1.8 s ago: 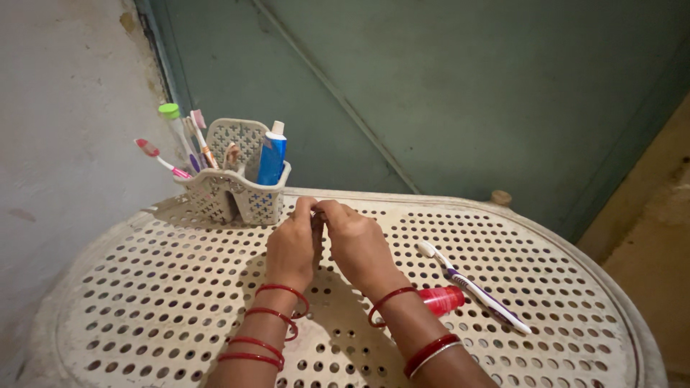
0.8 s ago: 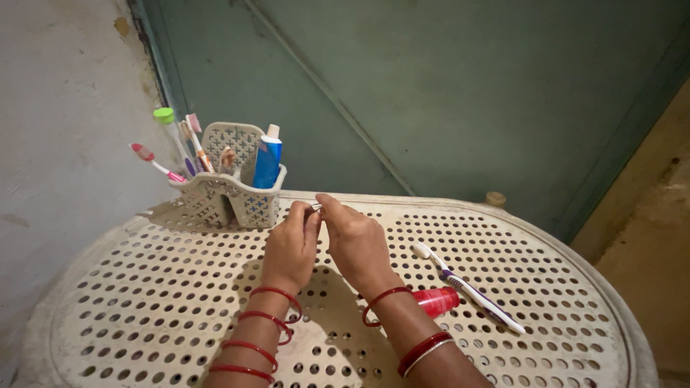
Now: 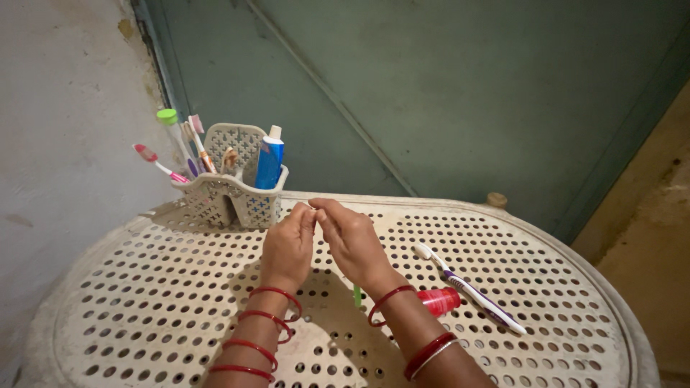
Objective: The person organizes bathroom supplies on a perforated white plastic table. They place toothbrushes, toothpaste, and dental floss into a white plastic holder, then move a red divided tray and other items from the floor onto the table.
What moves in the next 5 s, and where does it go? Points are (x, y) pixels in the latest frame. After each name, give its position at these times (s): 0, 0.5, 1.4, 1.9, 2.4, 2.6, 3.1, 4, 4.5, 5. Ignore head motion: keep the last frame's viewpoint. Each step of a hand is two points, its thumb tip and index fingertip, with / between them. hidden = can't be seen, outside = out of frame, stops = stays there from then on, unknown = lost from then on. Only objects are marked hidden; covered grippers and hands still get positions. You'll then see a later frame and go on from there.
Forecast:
green and blue handled metal tongue cleaners: (315, 209) (328, 200) (337, 205) (338, 208) (337, 209) (336, 209) (337, 208) (283, 209) (288, 232) (286, 223)
left hand: (312, 209)/(312, 217) (319, 215)/(315, 218) (315, 214)/(314, 226) (315, 215)/(310, 234) (325, 228)/(303, 226) (317, 228)/(307, 233) (316, 250)/(284, 230) (309, 251)/(279, 235) (307, 249)/(281, 234) (309, 255)/(283, 231)
right hand: (320, 215)/(315, 204) (341, 194)/(339, 190) (355, 190)/(352, 195) (356, 191)/(343, 201) (360, 188)/(348, 194) (356, 190)/(344, 196) (362, 188)/(353, 192) (287, 126)/(283, 130) (248, 155)/(252, 161) (247, 177)/(258, 158)

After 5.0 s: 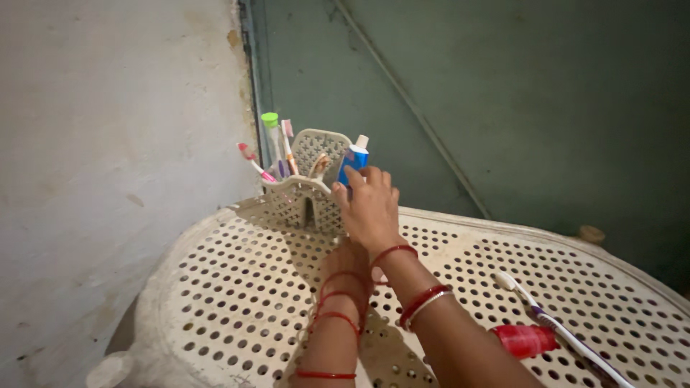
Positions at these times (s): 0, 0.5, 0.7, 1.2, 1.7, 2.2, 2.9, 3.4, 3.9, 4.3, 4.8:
white and purple toothbrush: (558, 329) (558, 329) (558, 329) (558, 329) (561, 335) (500, 293) (425, 216) (433, 206) (429, 207) (429, 206) (457, 193)
left hand: (381, 268)/(356, 240) (364, 259)/(347, 238) (367, 254)/(347, 238) (382, 263)/(349, 241) (382, 262)/(351, 243) (382, 261)/(350, 240) (361, 261)/(348, 239) (370, 263)/(353, 243) (366, 264)/(357, 238) (351, 243)/(338, 225) (353, 245)/(321, 209)
right hand: (337, 185)/(347, 168) (403, 233)/(405, 227) (400, 238)/(402, 231) (452, 243)/(456, 225) (479, 270)/(486, 256) (419, 253)/(424, 233) (419, 210)/(421, 202) (426, 206)/(433, 198) (420, 214)/(428, 207) (420, 215)/(427, 210) (447, 198)/(451, 195)

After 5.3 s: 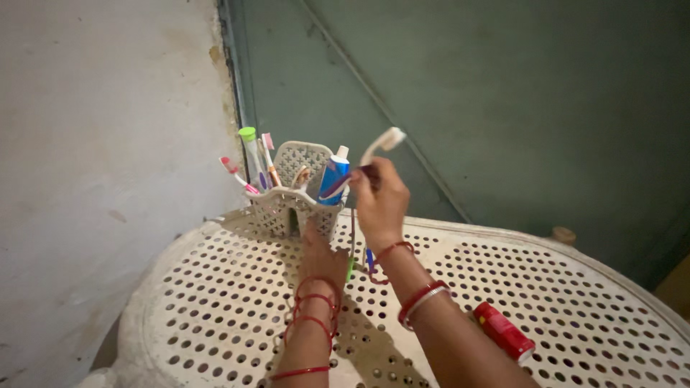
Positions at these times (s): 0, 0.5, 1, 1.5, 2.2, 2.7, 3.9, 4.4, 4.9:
white and purple toothbrush: (360, 169) (313, 178) (312, 184) stops
small red bottle: (503, 331) (503, 331) (503, 331) (503, 331) (409, 252) (389, 200) (325, 196) stops
left hand: (341, 253)/(308, 222) (342, 249)/(308, 216) (341, 252)/(312, 216) (338, 252)/(308, 219) (340, 253)/(309, 218) (340, 254)/(309, 221) (339, 250)/(309, 216) (330, 249)/(293, 221) (328, 240)/(289, 214)
right hand: (356, 171)/(360, 164) (319, 195)/(317, 187) (372, 196)/(356, 182) (458, 290)/(469, 276) (398, 261)/(394, 237) (395, 210)/(404, 190) (402, 203)/(390, 201) (356, 211)/(335, 214) (353, 212)/(333, 210)

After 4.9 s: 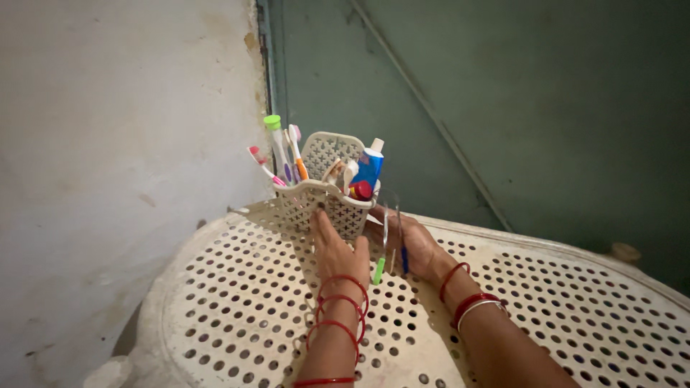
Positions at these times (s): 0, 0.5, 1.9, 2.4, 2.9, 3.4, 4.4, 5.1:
white perforated toothbrush holder: (326, 199) (319, 198) (315, 200) (314, 198) (315, 199) (315, 210) stops
left hand: (355, 238)/(316, 208) (360, 236)/(317, 210) (348, 237)/(318, 221) (347, 236)/(320, 225) (352, 236)/(325, 223) (358, 244)/(324, 225) outside/(360, 330) outside/(356, 352)
right hand: (384, 210)/(362, 207) (383, 208)/(355, 211) (400, 213)/(392, 211) (446, 294)/(439, 273) (415, 331)/(416, 298) (416, 331)/(419, 296) (396, 360)/(399, 303) (391, 368)/(397, 313)

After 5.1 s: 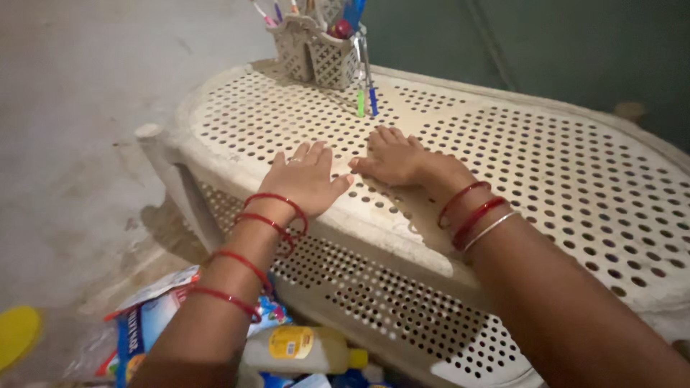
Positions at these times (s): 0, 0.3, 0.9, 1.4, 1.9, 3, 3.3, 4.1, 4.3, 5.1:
left hand: (349, 181)/(326, 150) (345, 181)/(321, 154) (338, 176)/(323, 158) (300, 159)/(301, 126) (225, 216)/(227, 195) (211, 317)/(219, 284) (206, 324)/(215, 308) (232, 356)/(242, 317) (228, 365)/(217, 350) (258, 335)/(263, 326)
right hand: (351, 165)/(371, 141) (348, 165)/(367, 141) (356, 169)/(373, 164) (338, 205)/(340, 183) (292, 285)/(280, 232) outside outside outside/(211, 378) outside/(222, 371) outside/(259, 351)

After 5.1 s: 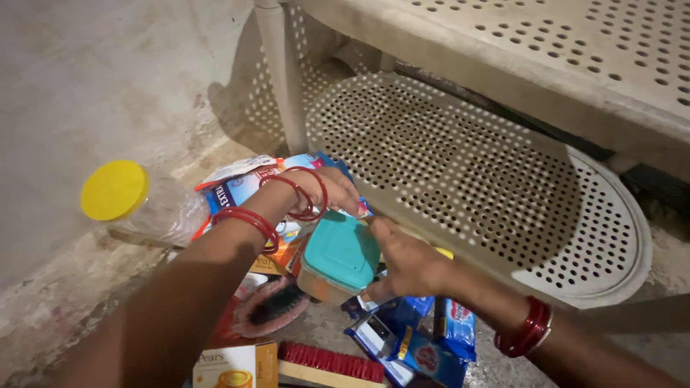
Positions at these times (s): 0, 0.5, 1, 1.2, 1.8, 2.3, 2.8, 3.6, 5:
plastic container with teal lid: (339, 259) (346, 272) (338, 286) (337, 291) (364, 272) (423, 223) (440, 218) (475, 228) (475, 228)
blue and white detergent packet: (275, 192) (275, 192) (289, 192) (290, 193) (289, 192) (298, 179) (290, 179) (280, 178) (302, 169)
orange Tide detergent packet: (282, 246) (282, 246) (282, 246) (282, 246) (282, 246) (282, 246) (282, 246) (275, 194) (265, 173)
pale bottle with yellow cap and label: (437, 252) (437, 252) (437, 252) (437, 252) (437, 252) (437, 252) (437, 252) (377, 238) (383, 274)
left hand: (361, 214)/(357, 210) (393, 214)/(396, 210) (328, 218)/(329, 174) (308, 238)/(318, 179) (309, 221)/(328, 180) (297, 195)/(312, 154) (290, 181)/(310, 161) (283, 228)/(290, 207) (269, 161)/(268, 164)
right hand: (367, 301)/(364, 228) (361, 295)/(360, 218) (369, 288)/(343, 264) (366, 299)/(343, 278) (386, 276)/(385, 249) (438, 231)/(437, 205) (454, 214)/(459, 191) (357, 241)/(357, 240) (347, 232)/(340, 216)

